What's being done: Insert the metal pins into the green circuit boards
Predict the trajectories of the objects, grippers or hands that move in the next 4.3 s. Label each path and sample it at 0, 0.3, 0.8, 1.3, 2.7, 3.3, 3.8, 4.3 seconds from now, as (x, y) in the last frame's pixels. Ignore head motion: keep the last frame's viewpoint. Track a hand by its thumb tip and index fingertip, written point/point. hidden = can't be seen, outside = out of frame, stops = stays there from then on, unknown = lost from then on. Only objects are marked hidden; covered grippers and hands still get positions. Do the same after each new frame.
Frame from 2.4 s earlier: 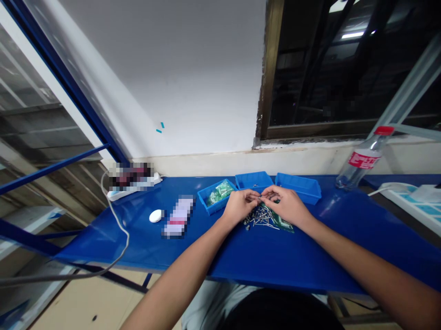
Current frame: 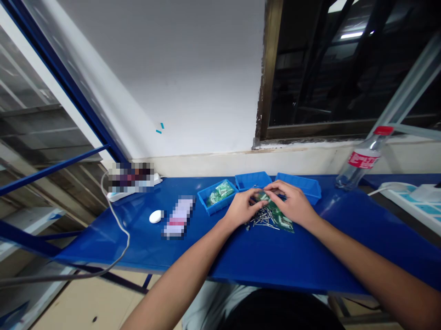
small green circuit board: (260, 196) (261, 196) (259, 196) (259, 194) (262, 189) (253, 188) (259, 191) (262, 188)
left hand: (269, 204)/(266, 191) (265, 202)/(260, 185) (267, 201)/(257, 186) (266, 198)/(259, 186) (262, 194)/(255, 184) (261, 193)/(260, 188) (264, 196)/(260, 185) (264, 193)/(261, 192)

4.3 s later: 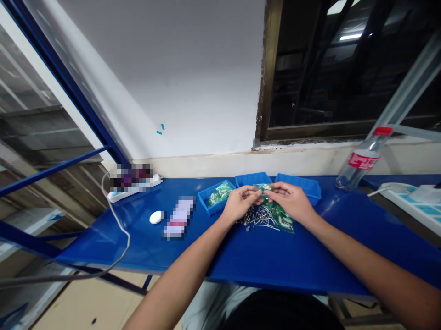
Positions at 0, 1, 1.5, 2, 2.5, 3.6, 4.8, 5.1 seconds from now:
left hand: (264, 194)/(261, 192) (257, 195)/(259, 184) (230, 187)/(230, 187) (232, 187)/(227, 191) (252, 194)/(254, 190) (259, 200)/(263, 195) (262, 197)/(268, 196) (262, 196)/(260, 192)
right hand: (266, 192)/(268, 189) (270, 191)/(267, 185) (266, 196)/(262, 194) (259, 213)/(257, 212) (258, 216)/(256, 214) (263, 201)/(260, 201) (263, 199)/(262, 191) (265, 196)/(263, 195)

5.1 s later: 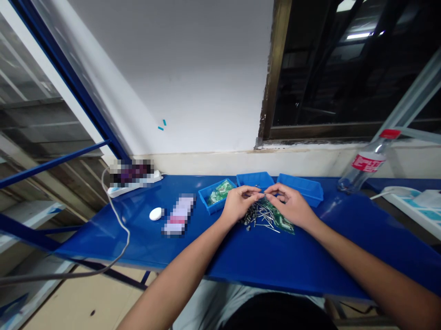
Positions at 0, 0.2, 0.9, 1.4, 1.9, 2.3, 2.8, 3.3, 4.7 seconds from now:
thin metal pin: (264, 193) (262, 195) (265, 193) (261, 195) (266, 195) (263, 194) (274, 176) (271, 184) hidden
left hand: (263, 196)/(262, 192) (263, 199)/(259, 192) (265, 198)/(263, 189) (261, 197)/(260, 180) (263, 201)/(264, 179) (259, 192)/(259, 180) (272, 215)/(272, 205) (268, 213)/(269, 205) (275, 216)/(276, 216)
right hand: (267, 196)/(265, 194) (267, 196)/(264, 197) (271, 200)/(265, 192) (265, 199)/(263, 195) (268, 193)/(268, 199) (264, 197)/(262, 199) (275, 184)/(272, 186) (268, 186)/(269, 191) (271, 194)/(270, 194)

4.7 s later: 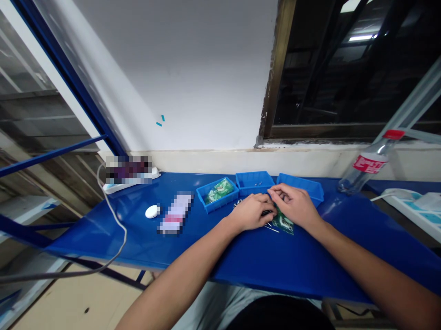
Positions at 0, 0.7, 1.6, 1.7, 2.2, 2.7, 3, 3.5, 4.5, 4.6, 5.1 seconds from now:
small green circuit board: hidden (263, 193) (268, 185) (269, 186) (264, 188) (261, 189) (261, 189) (262, 188) (263, 191) (264, 190) (270, 187)
left hand: (275, 217)/(276, 216) (258, 187)/(261, 187) (267, 199)/(272, 188) (271, 203)/(275, 191) (262, 191)/(266, 186) (265, 193)/(264, 183) (266, 193)/(261, 180) (272, 199)/(268, 190) (267, 195)/(265, 195) (267, 196)/(265, 191) (270, 200)/(266, 183)
right hand: (271, 193)/(270, 194) (266, 196)/(266, 191) (269, 192)/(271, 183) (270, 191)/(272, 180) (274, 186)/(272, 180) (269, 194)/(264, 191) (269, 192)/(266, 191) (269, 190)/(265, 187) (268, 195)/(267, 191) (269, 193)/(268, 190) (273, 189)/(272, 184)

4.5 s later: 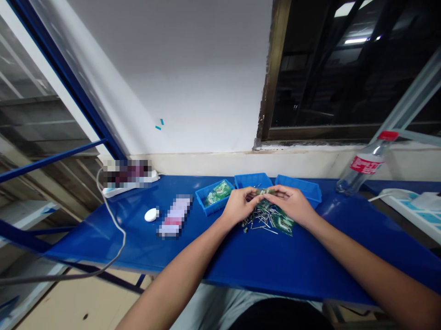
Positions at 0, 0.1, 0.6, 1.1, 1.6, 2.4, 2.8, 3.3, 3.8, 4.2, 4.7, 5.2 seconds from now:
small green circuit board: (261, 193) (262, 192) (268, 189) (228, 186) hidden hidden hidden hidden hidden hidden hidden hidden
left hand: (265, 197)/(263, 197) (265, 198)/(263, 193) (268, 202)/(264, 184) (230, 186)/(235, 180) (212, 188)/(210, 196) (254, 200)/(256, 204) (251, 195)/(255, 199) (258, 205)/(263, 201) (258, 196)/(260, 191) (256, 193)/(256, 183) (256, 201)/(255, 181) (261, 200)/(255, 181)
right hand: (266, 197)/(265, 193) (267, 195)/(266, 191) (271, 191)/(270, 186) (266, 195)/(263, 191) (260, 207)/(255, 204) (256, 216)/(254, 218) (257, 210)/(255, 213) (263, 197)/(264, 190) (262, 199)/(263, 192) (262, 200)/(260, 192) (262, 200)/(258, 197) (264, 205)/(259, 195)

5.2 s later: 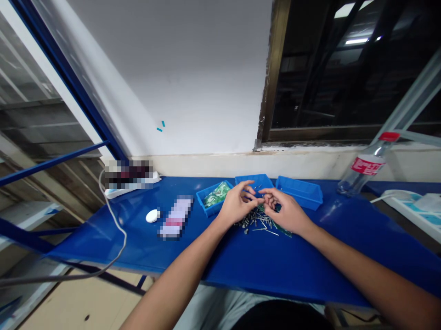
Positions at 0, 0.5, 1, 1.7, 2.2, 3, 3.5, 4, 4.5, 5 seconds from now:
thin metal pin: (264, 199) (263, 199) (259, 201) (262, 198) (270, 184) hidden hidden hidden hidden hidden
left hand: (262, 202)/(256, 183) (264, 203)/(259, 184) (261, 206)/(258, 186) (260, 199)/(260, 183) (263, 206)/(262, 203) (261, 204)/(260, 205) (264, 203)/(263, 188) (259, 202)/(262, 185) (260, 203)/(267, 195) (261, 198)/(261, 198)
right hand: (265, 206)/(260, 196) (264, 203)/(260, 200) (262, 204)/(261, 204) (264, 201)/(262, 203) (270, 189)/(270, 194) (265, 204)/(264, 200) (266, 197)/(267, 186) (263, 200)/(264, 190) (266, 194)/(265, 186) (264, 199)/(261, 193)

